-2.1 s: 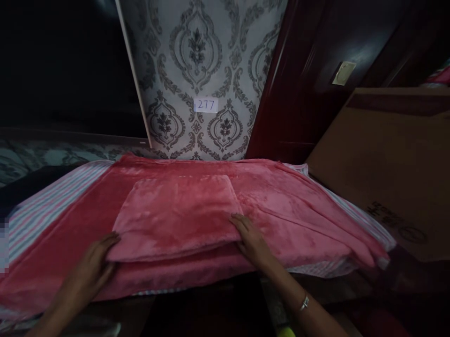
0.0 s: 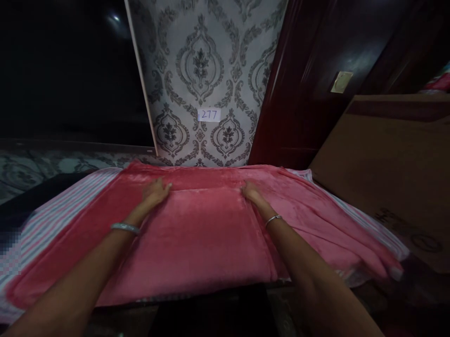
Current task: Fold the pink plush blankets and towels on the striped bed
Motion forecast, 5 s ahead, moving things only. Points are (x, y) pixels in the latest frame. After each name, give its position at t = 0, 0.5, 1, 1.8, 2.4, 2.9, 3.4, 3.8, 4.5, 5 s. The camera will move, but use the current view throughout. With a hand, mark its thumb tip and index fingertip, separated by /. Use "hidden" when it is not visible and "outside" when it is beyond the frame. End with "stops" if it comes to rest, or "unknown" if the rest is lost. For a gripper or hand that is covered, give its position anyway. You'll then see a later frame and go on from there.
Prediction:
folded pink plush towel: (200, 234) (200, 234) (200, 234) (197, 238) (197, 238) (188, 191) (196, 212) (200, 219) stops
left hand: (172, 184)/(167, 182) (192, 198)/(189, 197) (191, 196)/(190, 196) (160, 191)/(159, 195) (165, 193)/(165, 198) (134, 138)/(137, 140) (131, 237)/(139, 228) (134, 255)/(141, 244) (195, 237)/(186, 215) (193, 235)/(186, 214)
right hand: (235, 186)/(237, 185) (225, 192)/(225, 197) (225, 192)/(224, 197) (239, 189)/(240, 190) (237, 189)/(234, 192) (256, 149)/(256, 147) (264, 218)/(259, 217) (268, 237)/(265, 231) (225, 228)/(230, 211) (227, 227)/(229, 211)

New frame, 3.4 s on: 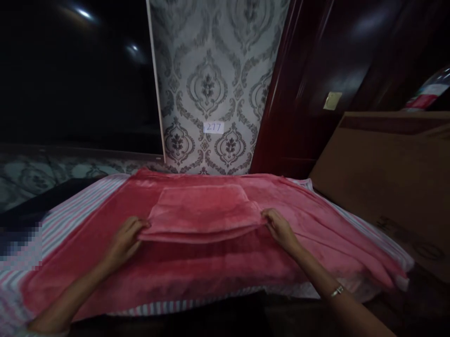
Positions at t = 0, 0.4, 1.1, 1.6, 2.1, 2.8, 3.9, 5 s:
folded pink plush towel: (202, 212) (206, 219) stops
left hand: (142, 234)/(149, 227) (144, 251)/(150, 242) (200, 239)/(191, 217) (198, 237)/(191, 217) (189, 187)/(182, 180) (186, 194)/(180, 190) (213, 200)/(216, 196) (185, 190)/(183, 189)
right hand: (267, 220)/(262, 219) (270, 239)/(267, 233) (229, 231)/(233, 215) (231, 231)/(233, 215) (225, 184)/(227, 180) (225, 192)/(226, 190) (213, 216)/(211, 205) (254, 221)/(253, 212)

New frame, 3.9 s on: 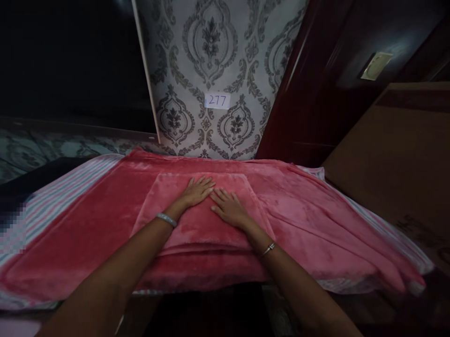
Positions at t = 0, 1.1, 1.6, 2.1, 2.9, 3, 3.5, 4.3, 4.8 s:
folded pink plush towel: (202, 210) (202, 211) (199, 212) (199, 204) (186, 217) (188, 216) (188, 215) (205, 221) (205, 221)
left hand: (211, 189)/(216, 183) (181, 177)/(179, 175) (166, 181)/(168, 190) (158, 176)/(160, 174) (128, 255)/(131, 252) (119, 253)/(126, 247) (154, 201)/(150, 191) (195, 206)/(196, 193) (195, 207)/(195, 193)
right hand: (211, 207)/(210, 194) (257, 216)/(257, 204) (251, 215)/(250, 213) (257, 180)/(255, 177) (235, 160)/(236, 157) unknown

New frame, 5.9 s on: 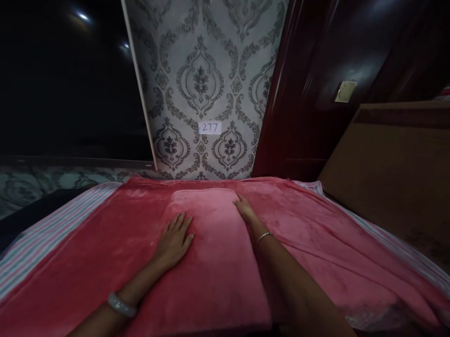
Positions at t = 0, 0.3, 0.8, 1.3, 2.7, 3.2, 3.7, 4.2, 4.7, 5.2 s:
left hand: (189, 233)/(190, 217) (202, 205)/(201, 194) (202, 206)/(198, 197) (203, 205)/(198, 196) (196, 290)/(194, 255) (195, 290)/(194, 254) (195, 291)/(194, 255) (200, 299)/(195, 255) (183, 263)/(186, 238) (190, 237)/(190, 221)

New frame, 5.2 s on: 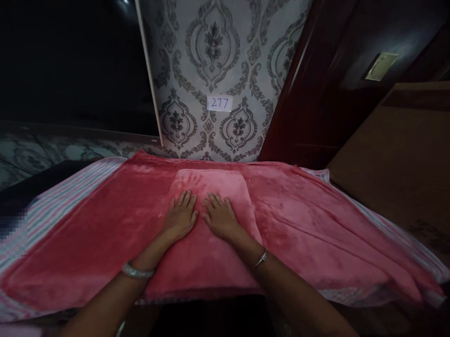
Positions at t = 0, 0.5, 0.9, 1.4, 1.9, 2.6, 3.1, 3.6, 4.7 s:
left hand: (196, 211)/(195, 197) (196, 211)/(196, 197) (196, 190)/(197, 181) (201, 184)/(198, 176) (202, 185)/(199, 177) (202, 184)/(199, 174) (194, 252)/(195, 228) (195, 253)/(195, 228) (180, 241)/(179, 221)
right hand: (204, 214)/(205, 200) (232, 210)/(235, 196) (224, 193)/(224, 183) (215, 185)/(218, 178) (228, 183)/(231, 178) (204, 243)/(208, 217) (207, 264)/(212, 233) (246, 263)/(248, 235) (195, 226)/(196, 209)

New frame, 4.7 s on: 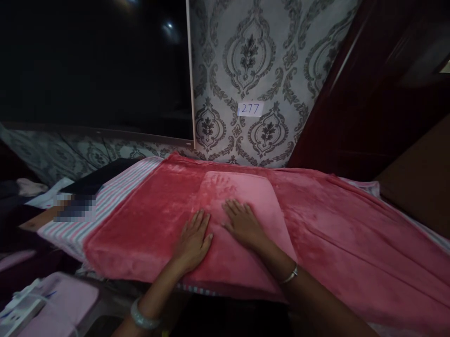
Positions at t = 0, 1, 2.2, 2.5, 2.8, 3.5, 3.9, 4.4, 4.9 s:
left hand: (209, 234)/(208, 216) (216, 195)/(215, 185) (222, 180)/(222, 173) (223, 184)/(222, 177) (225, 184)/(223, 177) (228, 183)/(226, 176) (233, 217)/(235, 200) (232, 248)/(234, 226) (234, 246)/(234, 225)
right hand: (223, 222)/(223, 206) (218, 195)/(216, 185) (232, 180)/(230, 173) (233, 184)/(234, 177) (258, 187)/(260, 181) (288, 218)/(286, 209) (225, 253)/(227, 230) (275, 264)/(280, 240) (297, 259)/(299, 272)

